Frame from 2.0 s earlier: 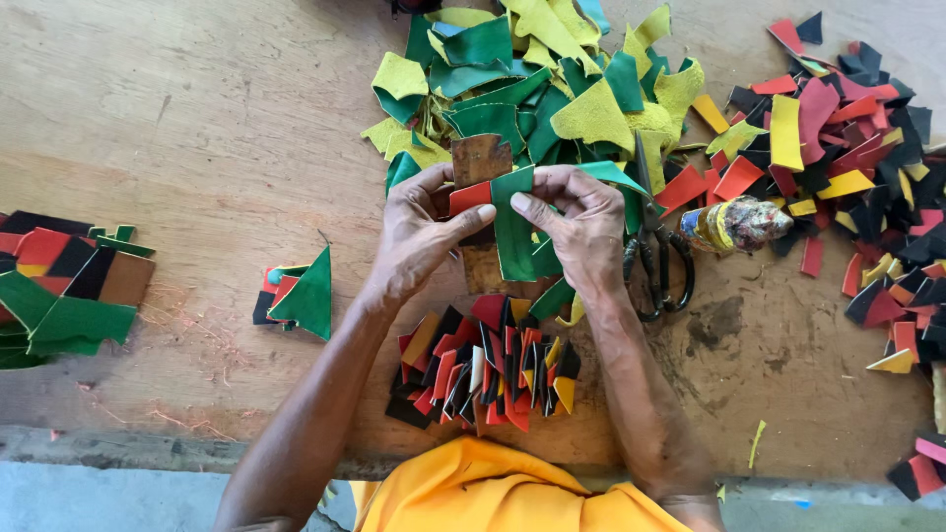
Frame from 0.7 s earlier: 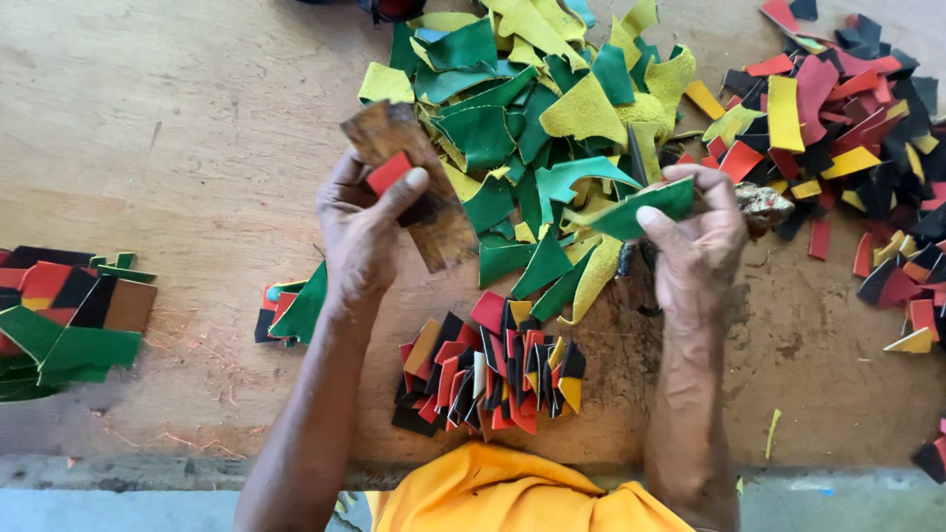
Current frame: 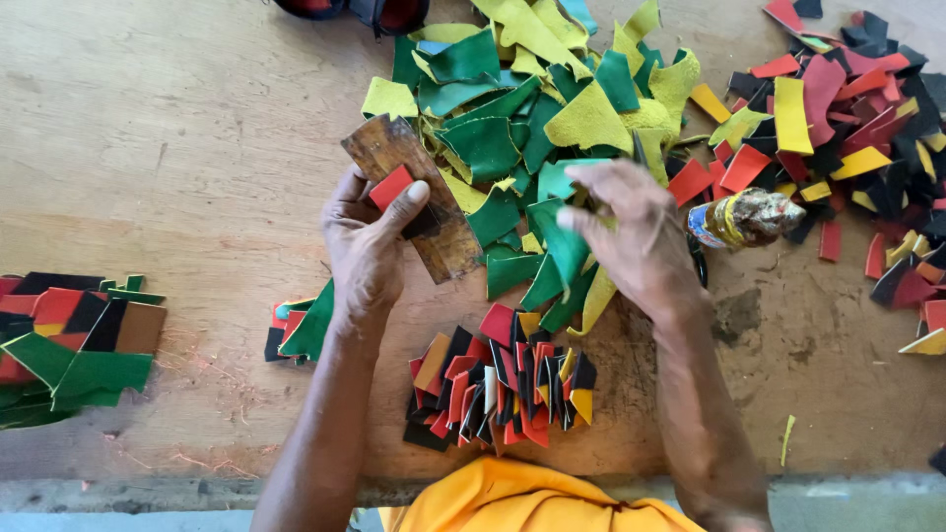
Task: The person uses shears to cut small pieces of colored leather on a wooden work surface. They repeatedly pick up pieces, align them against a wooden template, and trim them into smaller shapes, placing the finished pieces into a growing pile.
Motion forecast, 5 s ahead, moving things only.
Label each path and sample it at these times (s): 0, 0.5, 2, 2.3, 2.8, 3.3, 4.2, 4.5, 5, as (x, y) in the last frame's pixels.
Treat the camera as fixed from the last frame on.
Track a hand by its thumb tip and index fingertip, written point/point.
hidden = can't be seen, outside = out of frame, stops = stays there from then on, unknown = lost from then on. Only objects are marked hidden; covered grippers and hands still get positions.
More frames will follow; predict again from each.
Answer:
broad green leather scrap: (482, 146) (513, 143) (528, 266) stops
left hand: (421, 190)/(400, 156) (422, 193)/(402, 158) (434, 197)/(418, 161) (434, 195)/(419, 163) (429, 196)/(413, 167) (427, 191)/(409, 165) (420, 191)/(403, 171) (407, 187)/(391, 170) (413, 191)/(395, 177)
right hand: (556, 216)/(563, 169) (517, 153)/(542, 141) (513, 109)/(515, 59) (516, 90)/(510, 74) (540, 232)/(537, 184) (522, 226)/(522, 181) (514, 154)/(521, 126) (491, 111)/(469, 21) (541, 137)/(531, 155)

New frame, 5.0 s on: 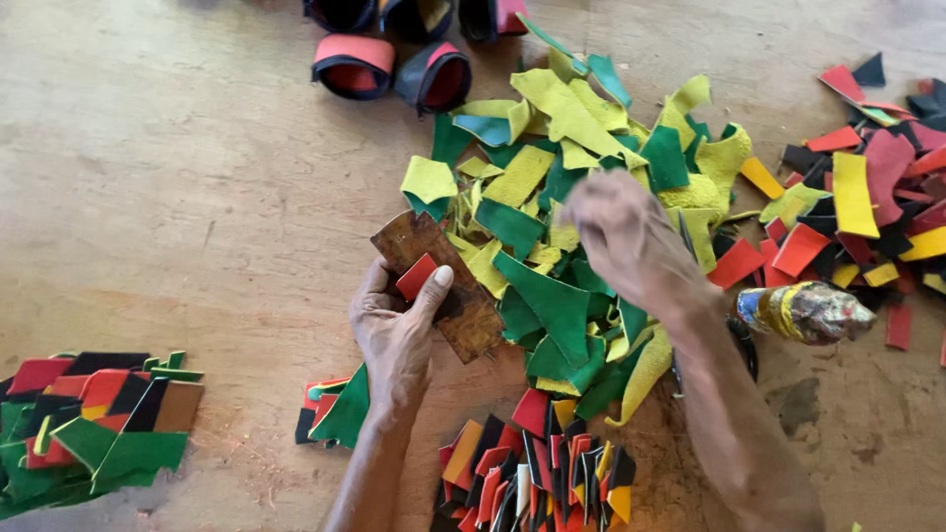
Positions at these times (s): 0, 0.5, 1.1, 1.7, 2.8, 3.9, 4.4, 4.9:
wooden template: (438, 285) (434, 288) (475, 295) (485, 298) (501, 311) stops
red and black leather patch: (420, 281) (418, 285) (458, 290) (470, 294) (488, 307) stops
long green leather strip with yellow back: (517, 176) (526, 181) (569, 272) stops
left hand: (445, 272)/(428, 255) (442, 274)/(423, 256) (483, 286)/(467, 255) (495, 291)/(478, 268) (515, 309)/(498, 276) (508, 309)/(494, 279) stops
right hand: (576, 211)/(566, 228) (551, 206)/(567, 190) (687, 287)/(691, 283) (651, 316)/(672, 283) (623, 377)/(682, 330) (631, 357)/(633, 325) (619, 388)/(637, 348) (639, 315)/(660, 294)

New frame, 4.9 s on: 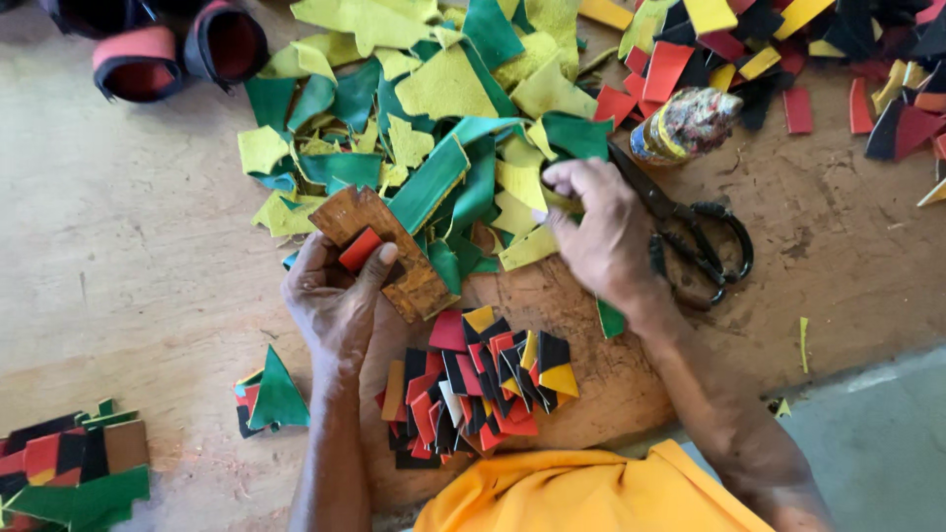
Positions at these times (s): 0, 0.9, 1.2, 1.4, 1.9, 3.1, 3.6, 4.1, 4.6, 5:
wooden template: (381, 253) (366, 251) (371, 250) (374, 253) (383, 253) (363, 249) (367, 236) (354, 236) stops
red and black leather patch: (364, 253) (347, 254) (348, 254) (353, 255) (361, 255) (328, 252) (333, 238) (318, 246) stops
branching green leather scrap with yellow back: hidden (545, 149) (554, 171) (573, 184) (590, 165) (468, 189) (463, 194) (429, 214) (418, 236) (416, 236)
left hand: (390, 248)/(365, 222) (372, 246)/(348, 222) (377, 245)/(356, 219) (382, 243)/(360, 224) (390, 246)/(371, 219) (366, 248)/(318, 236) (368, 239)/(350, 221) (355, 241)/(284, 195) (365, 240)/(262, 186) (365, 240)/(268, 187)
right hand: (536, 206)/(548, 177) (492, 247)/(467, 249) (580, 187)/(576, 159) (574, 231)/(559, 179) (631, 172)/(618, 122) (502, 187)/(507, 149) (494, 199)/(506, 156) (470, 221)/(477, 199) (453, 235)/(463, 220) (448, 235)/(462, 220)

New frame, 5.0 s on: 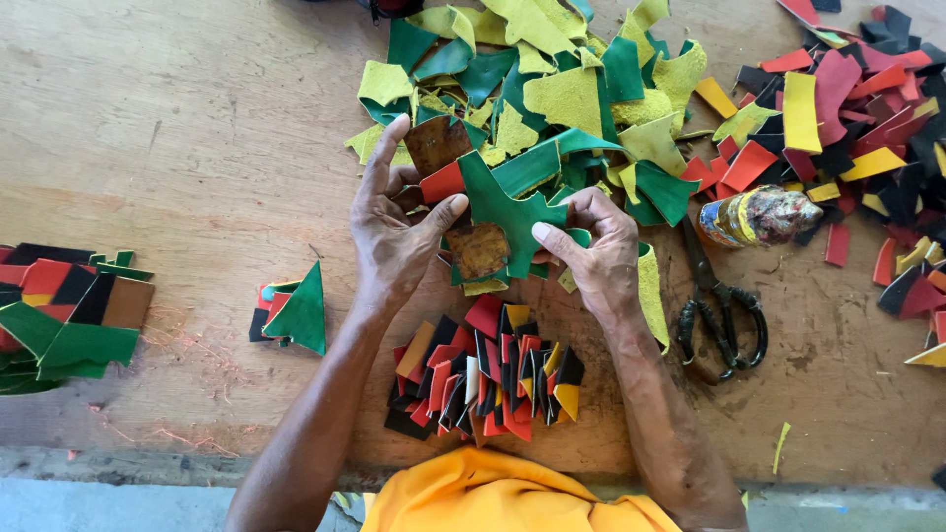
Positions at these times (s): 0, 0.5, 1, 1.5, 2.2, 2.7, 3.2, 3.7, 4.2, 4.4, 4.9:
wooden template: (458, 201) (455, 204) (455, 204) (450, 212) (449, 214) (480, 242) (494, 278) hidden hidden hidden hidden
red and black leather patch: (445, 188) (442, 190) (440, 187) (432, 195) (430, 196) (472, 227) (478, 218) (486, 205) stops
black shears: (712, 296) (712, 296) (712, 296) (712, 296) (712, 296) (717, 301) (721, 304) (623, 300) (603, 298) stops
branching green leather scrap with yellow back: (511, 216) (508, 215) (517, 211) (509, 215) (508, 214) (471, 137) (487, 160) (572, 160) (554, 137) stops
left hand: (463, 203)/(399, 120) (464, 198)/(403, 130) (464, 192)/(406, 129) (459, 195)/(403, 137) (460, 191)/(410, 132) (471, 194)/(443, 181) (508, 211)/(466, 142) (604, 247)/(596, 187) (597, 222)/(588, 165) (598, 221)/(587, 166) (604, 224)/(598, 169)
right hand: (535, 226)/(553, 217) (535, 230)/(550, 217) (543, 225)/(558, 213) (532, 230)/(549, 219) (535, 230)/(550, 211) (687, 265)/(708, 239) (730, 355)/(735, 333) (588, 363)/(583, 311) (567, 350)/(566, 305) (565, 344)/(571, 312) (567, 324)/(575, 321)

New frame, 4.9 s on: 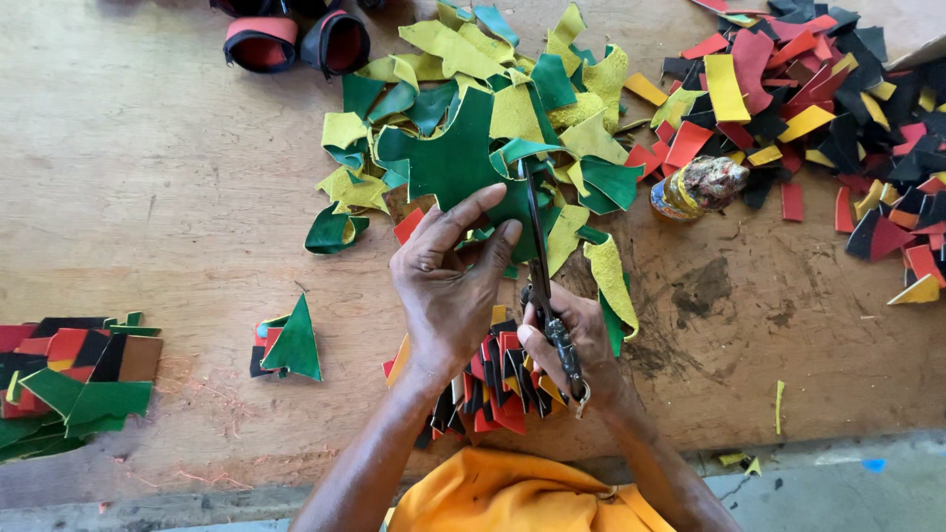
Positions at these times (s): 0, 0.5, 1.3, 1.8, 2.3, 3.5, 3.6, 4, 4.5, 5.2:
black shears: (544, 296) (549, 291) (583, 298) (576, 305) (562, 290) (563, 298) (566, 303) (575, 305) (590, 313) (577, 323)
branching green leather scrap with yellow back: (460, 170) (473, 172) (510, 164) (564, 192) (567, 190) (574, 190) (545, 189) (507, 189) (509, 183) (514, 191)
left hand: (515, 230)/(497, 186) (526, 241)/(511, 197) (500, 228)/(461, 156) (523, 244)/(506, 205) (526, 225)/(516, 204) (528, 230)/(519, 216) (517, 223)/(487, 206) (491, 196)/(479, 178) (456, 217)/(485, 189) (513, 238)/(501, 192)
right hand: (520, 329)/(529, 327) (519, 322)/(533, 314) (564, 350)/(574, 331) (552, 345)/(565, 326) (536, 327)/(551, 323) (540, 332)/(557, 321) (540, 340)/(554, 321) (552, 354)/(558, 330) (575, 369)/(566, 346) (559, 365)/(563, 337)

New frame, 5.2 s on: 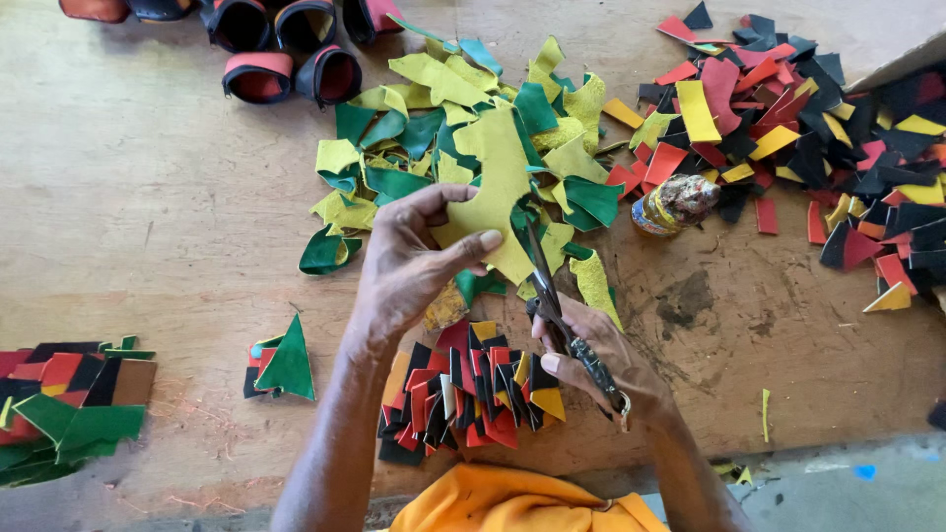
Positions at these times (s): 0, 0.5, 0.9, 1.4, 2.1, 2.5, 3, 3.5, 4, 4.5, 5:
wooden template: (443, 303) (443, 303) (443, 303) (443, 303) (443, 303) (443, 303) (443, 303) (443, 303) (407, 274) (420, 271) (433, 282)
red and black leather patch: (394, 237) (394, 237) (394, 237) (394, 237) (394, 237) (394, 237) (394, 237) (394, 237) (402, 268) (413, 266) (425, 272)
black shears: (557, 318) (550, 318) (543, 312) (540, 314) (538, 307) (535, 303) (525, 298) (605, 278) (597, 280) stops
branching green leather scrap with yellow back: (492, 195) (485, 204) (484, 207) (485, 209) (494, 230) (494, 232) (487, 262) (389, 202) stops
small green leather piece with yellow back: hidden hidden hidden hidden hidden hidden (490, 190) (490, 190) (484, 195) (459, 265) (458, 275)
left hand: (493, 238)/(480, 197) (487, 238)/(468, 201) (486, 237)/(471, 204) (486, 238)/(472, 207) (487, 232)/(488, 226) (487, 233)/(485, 226) (490, 238)/(491, 234) (402, 233)/(407, 196) (411, 263)/(374, 240) (417, 272)/(408, 246) (423, 275)/(412, 252)
right hand: (542, 360)/(546, 335) (539, 361)/(545, 339) (533, 352)/(544, 345) (533, 341)/(544, 342) (525, 338)/(538, 335) (518, 335)/(535, 334) (515, 324)/(533, 335) (598, 307)/(627, 287) (481, 204)/(506, 203) (469, 275)/(474, 247) (467, 275)/(466, 258)

